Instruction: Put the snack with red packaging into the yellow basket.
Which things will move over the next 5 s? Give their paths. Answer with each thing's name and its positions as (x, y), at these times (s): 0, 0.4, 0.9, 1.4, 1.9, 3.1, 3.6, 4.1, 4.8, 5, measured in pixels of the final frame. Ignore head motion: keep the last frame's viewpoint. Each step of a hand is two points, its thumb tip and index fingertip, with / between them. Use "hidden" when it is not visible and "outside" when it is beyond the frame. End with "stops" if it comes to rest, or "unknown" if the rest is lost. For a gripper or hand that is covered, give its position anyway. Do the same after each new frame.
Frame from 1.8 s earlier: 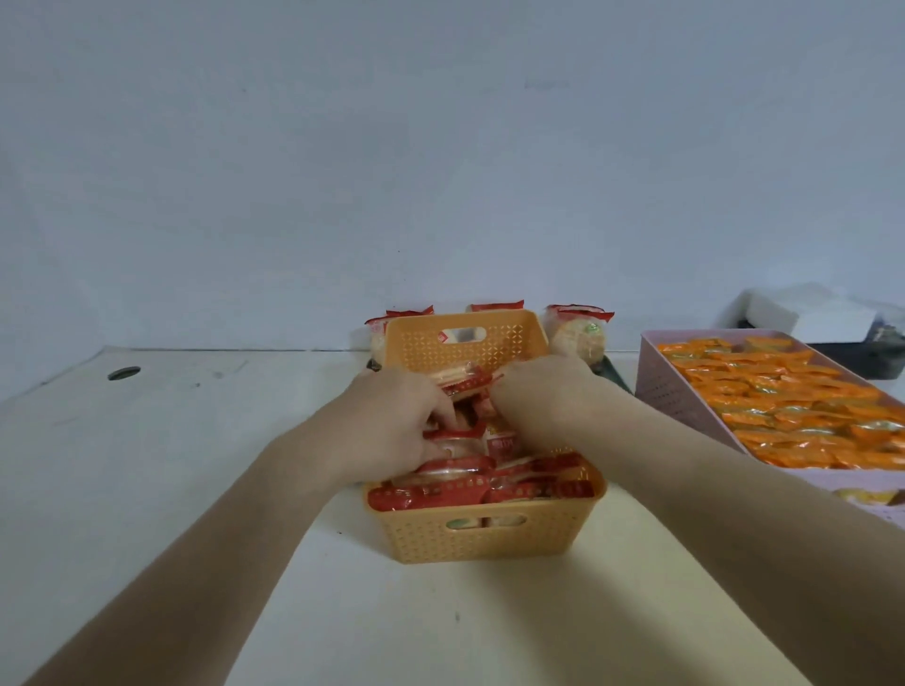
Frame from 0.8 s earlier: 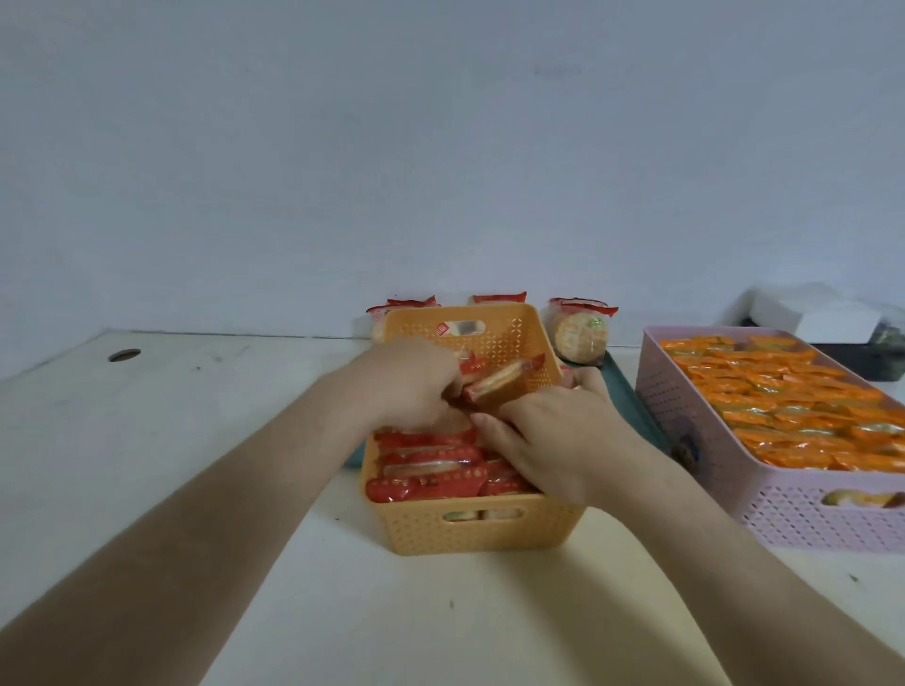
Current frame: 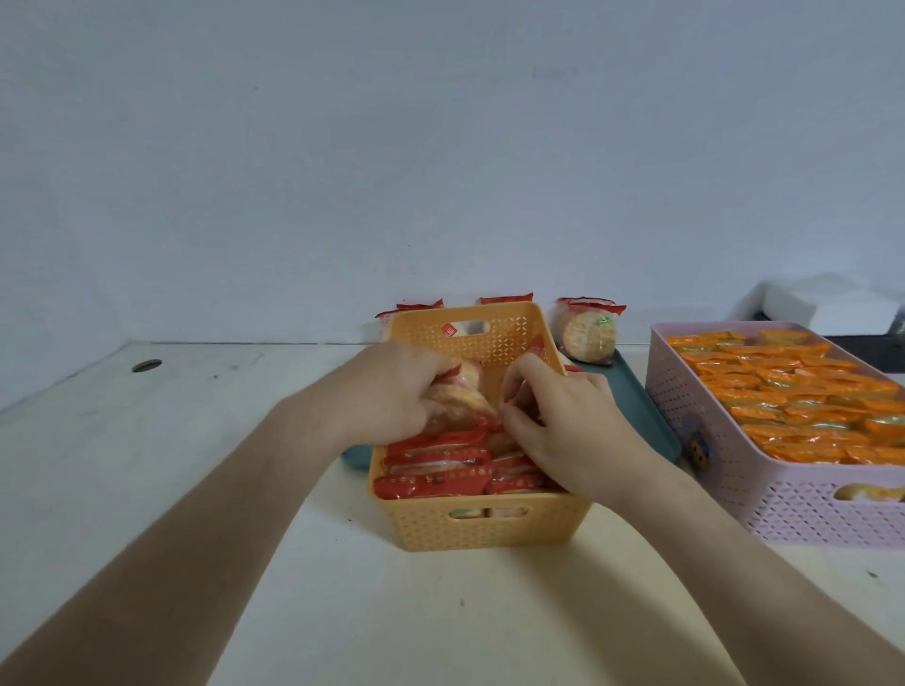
yellow plastic basket: (478, 441) (478, 441) (478, 441) (478, 441) (478, 441) (478, 441) (440, 465) (455, 441) stops
red rice cracker packet: (526, 365) (510, 393) (501, 407) (498, 424) stops
red rice cracker packet: hidden hidden hidden (497, 374) (430, 333) (436, 398) (403, 415) (396, 407) stops
red rice cracker packet: hidden hidden hidden hidden hidden hidden (435, 316) (435, 316) (416, 299) (390, 260)
red rice cracker packet: hidden hidden hidden hidden hidden hidden (568, 396) (558, 394) (529, 340) (531, 329)
left hand: (452, 407)/(453, 396) (445, 378)/(463, 342) (443, 376)/(454, 371) (457, 391)/(481, 374) (422, 347)/(448, 284) (424, 384)/(432, 374) (370, 392)/(402, 402) (351, 333)/(366, 327) (412, 310)/(418, 302) (375, 275)/(375, 261)
right hand: (496, 396)/(503, 399) (510, 392)/(493, 385) (491, 409)/(489, 388) (499, 380)/(490, 357) (483, 353)/(474, 324) (463, 364)/(447, 352) (444, 416)/(440, 431) (546, 392)/(592, 343) (520, 350)/(535, 327) (537, 319)/(545, 305)

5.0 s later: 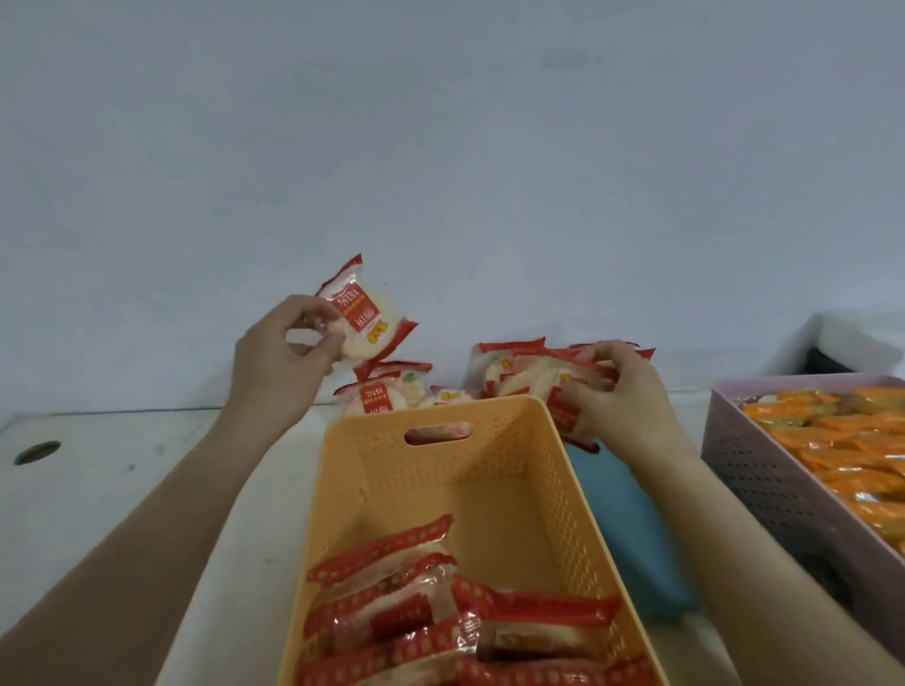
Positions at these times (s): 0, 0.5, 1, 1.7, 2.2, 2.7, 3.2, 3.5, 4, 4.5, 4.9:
red rice cracker packet: (362, 317) (402, 388) (389, 534) (387, 561) (387, 561) (387, 561) (387, 561) (387, 561) (387, 561) hidden hidden
red rice cracker packet: (554, 393) (487, 370) (384, 489) (389, 527) (389, 527) (389, 527) (389, 527) (389, 527) (389, 527) hidden hidden
red rice cracker packet: (371, 397) (371, 397) (371, 397) (371, 397) (375, 401) (371, 398) (376, 506) (372, 509) (401, 524) stops
red rice cracker packet: (445, 400) (445, 400) (445, 400) (445, 400) (443, 407) (420, 295) (391, 431) (380, 475) (386, 497) stops
red rice cracker packet: (400, 380) (400, 380) (400, 380) (400, 380) (400, 380) (400, 380) (400, 380) (400, 380) (400, 380) (390, 399) (325, 335)
red rice cracker packet: hidden hidden hidden hidden hidden hidden hidden hidden (451, 414) (458, 406) (491, 295)
left hand: (342, 334)/(340, 315) (363, 373)/(408, 300) (387, 487)/(387, 424) (303, 376)/(323, 368) (384, 421)/(367, 368) (349, 388)/(369, 334) (352, 481)/(377, 465) (365, 454)/(385, 437) (341, 385)/(353, 374) (382, 422)/(376, 376) (315, 358)/(295, 303)
right hand: (564, 381)/(573, 362) (493, 312)/(483, 314) (400, 495)/(390, 492) (440, 321)/(439, 326) (444, 426)/(427, 380) (436, 281)/(429, 260) (407, 422)/(384, 398) (374, 459)/(350, 458) (472, 358)/(459, 346) (457, 429)/(456, 372) (494, 290)/(492, 282)

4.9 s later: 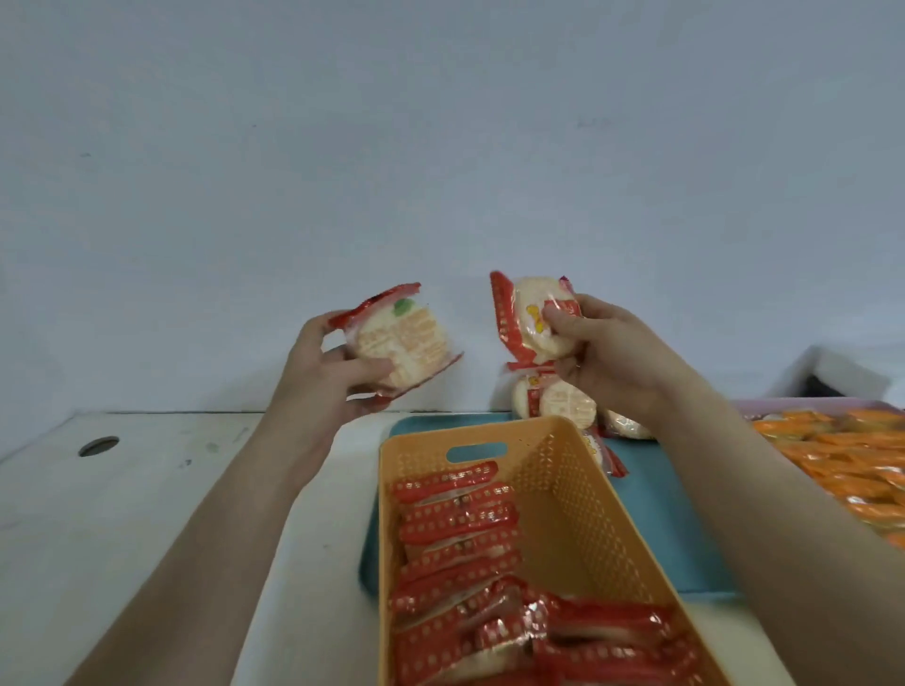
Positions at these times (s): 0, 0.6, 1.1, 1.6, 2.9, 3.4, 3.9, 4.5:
red rice cracker packet: (400, 345) (525, 402) (562, 492) (591, 609) hidden hidden hidden hidden
red rice cracker packet: (537, 317) (583, 451) (585, 526) (604, 625) hidden (570, 571) stops
red rice cracker packet: (568, 405) (568, 405) (568, 405) (568, 405) (564, 404) (477, 439) (471, 427) (505, 286)
red rice cracker packet: (626, 423) (626, 423) (626, 423) (626, 423) (618, 418) (579, 467) (548, 446) (575, 343)
red rice cracker packet: hidden hidden hidden hidden (624, 373) (585, 389) (542, 405) (603, 276)
red rice cracker packet: hidden hidden hidden (554, 410) (572, 367) (539, 389) (501, 414) (545, 251)
left hand: (390, 364)/(372, 317) (531, 475)/(534, 436) (534, 549)/(523, 436) (520, 559)/(532, 465) (563, 407)/(552, 389) (469, 475)/(489, 456) (461, 457)/(460, 437) (503, 270)/(508, 280)
right hand: (540, 313)/(538, 307) (560, 415)/(547, 342) (556, 523)/(564, 462) (521, 561)/(520, 519) (609, 395)/(615, 404) (554, 444)/(564, 444) (530, 449)/(537, 421) (600, 272)/(591, 280)

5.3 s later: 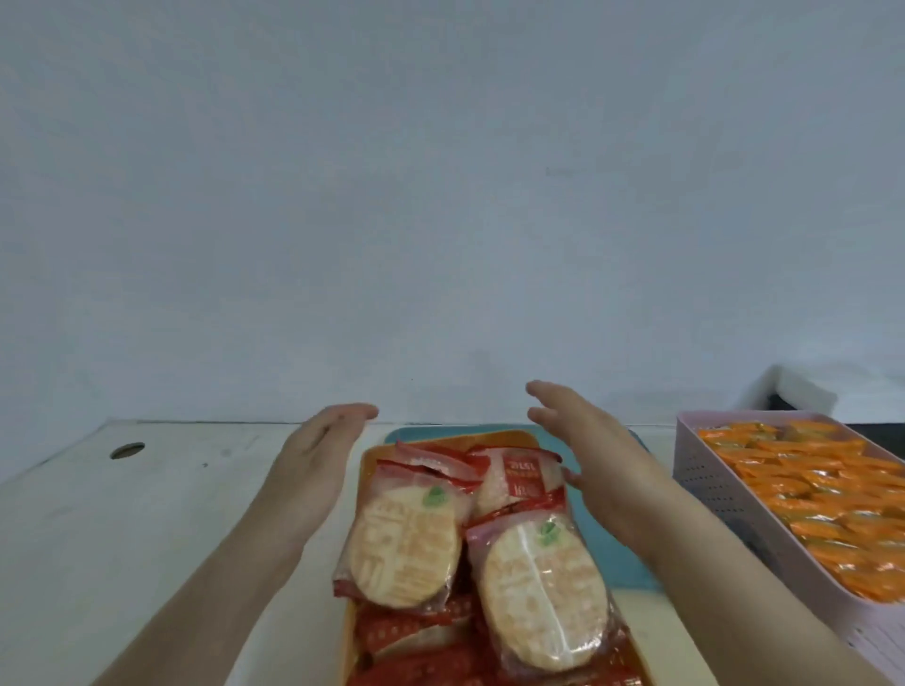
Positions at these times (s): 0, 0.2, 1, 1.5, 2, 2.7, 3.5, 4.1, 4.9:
red rice cracker packet: hidden hidden (481, 354) (530, 396) (545, 429) (525, 404) (536, 423) (522, 450) (537, 506)
red rice cracker packet: (516, 481) (516, 481) (516, 481) (522, 478) (474, 367) (520, 419) (527, 436) (515, 458) (525, 514)
red rice cracker packet: hidden hidden hidden hidden (496, 489) (496, 489) (460, 372) (448, 377) (515, 441)
left hand: (352, 408)/(383, 408) (359, 445)/(374, 452) (417, 340)/(428, 323) (545, 489)/(536, 441) (453, 352)/(451, 318) (523, 387)/(531, 353) (456, 370)/(454, 323) (434, 365)/(458, 324) (501, 429)/(538, 387)
right hand: (530, 388)/(513, 383) (533, 394)/(525, 410) (503, 338)/(492, 338) (527, 365)/(524, 364) (545, 373)/(544, 383) (510, 382)/(513, 382) (531, 433)/(525, 385) (506, 439)/(448, 414) (530, 476)/(534, 463)

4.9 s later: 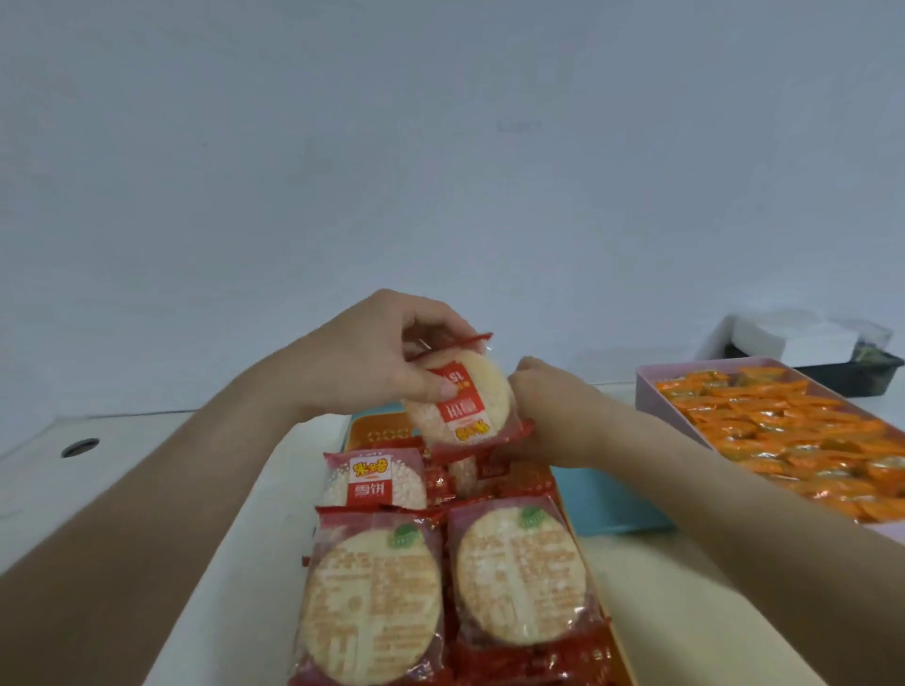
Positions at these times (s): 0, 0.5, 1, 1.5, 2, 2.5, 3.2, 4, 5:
red rice cracker packet: (372, 600) (372, 600) (372, 600) (372, 600) (372, 600) (388, 594) (485, 392) (510, 449) (496, 475)
red rice cracker packet: (520, 571) (520, 571) (529, 580) (511, 380) (484, 471) hidden hidden hidden hidden
red rice cracker packet: (461, 402) (501, 450) (491, 448) (490, 466) hidden hidden hidden hidden hidden
red rice cracker packet: (375, 481) (375, 481) (375, 481) (375, 481) (375, 481) (377, 486) (507, 360) (534, 421) (483, 447)
left hand: (453, 392)/(486, 346) (502, 452)/(501, 415) (490, 474)/(483, 430) (490, 463)/(476, 434) (464, 451)/(452, 440) (414, 622)/(411, 420) (486, 403)/(483, 266) (482, 473)/(468, 448) (414, 450)/(429, 434)
right hand: (491, 438)/(495, 425) (509, 430)/(526, 431) (523, 556)/(502, 488) (537, 380)/(526, 348) (471, 466)/(470, 456) (390, 621)/(384, 458) (496, 418)/(487, 342) (503, 483)/(520, 416) (490, 487)/(461, 428)

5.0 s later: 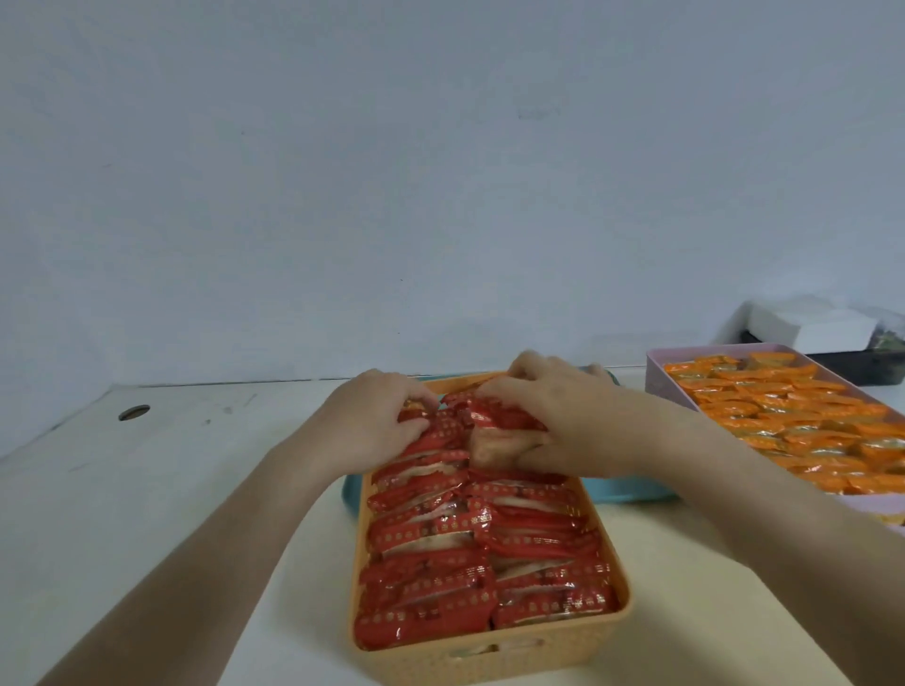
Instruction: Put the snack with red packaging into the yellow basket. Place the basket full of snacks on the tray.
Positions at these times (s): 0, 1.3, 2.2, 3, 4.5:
yellow plastic basket: (484, 526) (484, 526) (484, 526) (461, 435) (479, 424)
left hand: (433, 418)/(446, 405) (418, 393)/(425, 372) (411, 399)/(424, 394) (372, 408)/(399, 370) (763, 452)/(744, 479)
right hand: (500, 451)/(475, 399) (406, 412)/(407, 408) (462, 413)/(460, 378) (532, 364)/(494, 385) (844, 388)/(831, 366)

